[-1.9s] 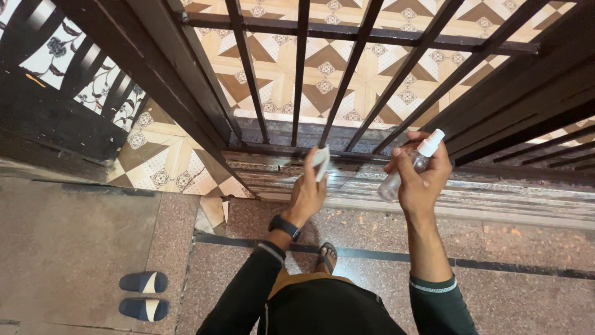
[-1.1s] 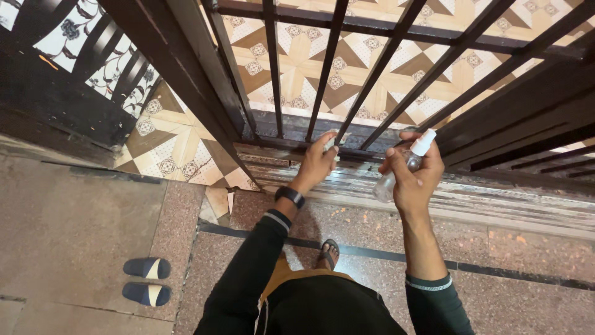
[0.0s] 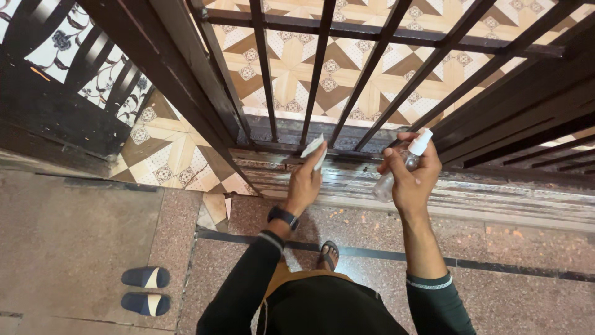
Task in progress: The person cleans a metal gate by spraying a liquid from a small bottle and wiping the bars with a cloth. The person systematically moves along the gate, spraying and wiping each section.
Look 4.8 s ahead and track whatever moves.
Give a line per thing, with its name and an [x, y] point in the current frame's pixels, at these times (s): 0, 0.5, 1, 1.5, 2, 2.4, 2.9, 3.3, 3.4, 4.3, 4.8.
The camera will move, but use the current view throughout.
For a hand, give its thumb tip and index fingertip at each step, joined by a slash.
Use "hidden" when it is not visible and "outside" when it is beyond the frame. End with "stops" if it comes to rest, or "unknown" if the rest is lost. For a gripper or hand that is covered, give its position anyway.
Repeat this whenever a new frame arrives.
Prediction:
small clear spray bottle with white nozzle: [403, 166] [383, 164] [370, 165] [364, 166] [362, 164] [362, 167] [364, 169] [359, 168] [358, 168] [353, 166] [350, 175]
small white cloth: [315, 151] [299, 137] [296, 142] [304, 142] [286, 145] [306, 143] [289, 149] [247, 145] [257, 138] [259, 138] [267, 141]
left hand: [319, 167]/[321, 141] [298, 143]/[296, 123] [298, 159]/[295, 130] [302, 152]/[304, 131] [287, 166]/[283, 134] [306, 148]/[309, 129] [289, 172]/[280, 140] [256, 160]/[242, 141] [267, 153]/[255, 131] [266, 158]/[255, 128] [280, 150]/[266, 129]
right hand: [389, 149]/[399, 137] [369, 149]/[379, 135] [358, 151]/[368, 138] [351, 153]/[361, 140] [349, 150]/[358, 139] [351, 152]/[360, 140] [352, 154]/[362, 143] [347, 154]/[356, 142] [345, 153]/[354, 141] [341, 152]/[348, 140] [339, 167]/[368, 137]

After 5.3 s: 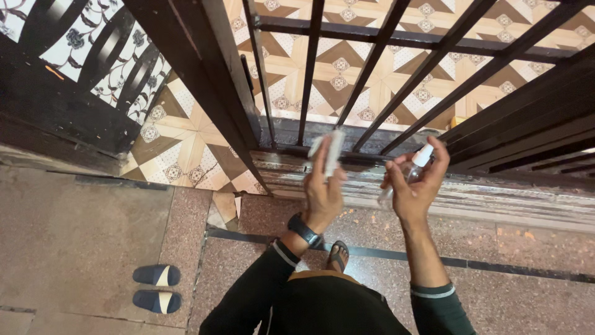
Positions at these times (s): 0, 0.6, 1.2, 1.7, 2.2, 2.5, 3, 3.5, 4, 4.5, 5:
small clear spray bottle with white nozzle: [406, 172] [483, 156] [471, 125] [455, 119] [413, 149] [447, 139] [406, 144] [402, 157] [473, 129] [462, 119] [464, 117]
small white cloth: [328, 151] [398, 79] [386, 101] [378, 109] [374, 97] [396, 89] [361, 126] [393, 125] [392, 106] [414, 73] [385, 112]
left hand: [336, 163]/[326, 138] [406, 94]/[397, 62] [386, 115]/[392, 93] [363, 116]/[379, 98] [360, 111]/[368, 77] [398, 95]/[399, 64] [361, 133]/[363, 111] [390, 131]/[385, 103] [404, 107]/[396, 84] [440, 71]/[428, 54] [404, 110]/[393, 92]
right hand: [393, 163]/[430, 138] [451, 132]/[526, 112] [435, 104]/[502, 77] [418, 100]/[478, 70] [388, 139]/[423, 112] [411, 127]/[472, 98] [384, 135]/[414, 110] [382, 153]/[412, 128] [448, 108]/[506, 85] [442, 94]/[465, 89] [443, 93]/[465, 88]

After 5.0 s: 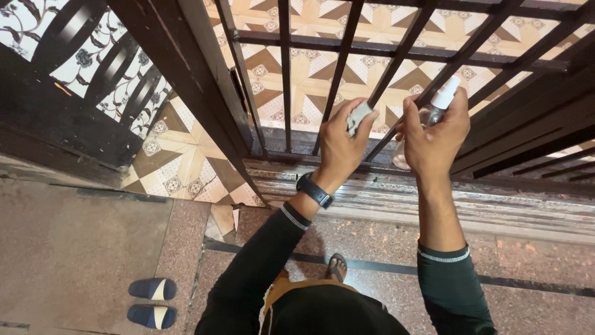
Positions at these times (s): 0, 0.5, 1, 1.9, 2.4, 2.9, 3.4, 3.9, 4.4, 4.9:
small clear spray bottle with white nozzle: [428, 119] [427, 119] [424, 123] [468, 117] [444, 120] stops
small white cloth: [359, 116] [341, 153] [382, 101] [369, 109] [363, 118] [351, 141] [345, 154] [392, 74] [381, 92] [353, 138]
left hand: [375, 114]/[365, 98] [348, 152]/[344, 142] [369, 100]/[373, 76] [375, 109]/[370, 95] [368, 120]/[362, 108] [356, 140]/[351, 131] [349, 156]/[345, 142] [401, 78]/[395, 64] [390, 88]/[381, 77] [360, 135]/[352, 125]
right hand: [408, 98]/[427, 93] [406, 99]/[425, 96] [404, 107]/[420, 92] [454, 107]/[462, 111] [430, 107]/[437, 109] [425, 103]/[435, 106] stops

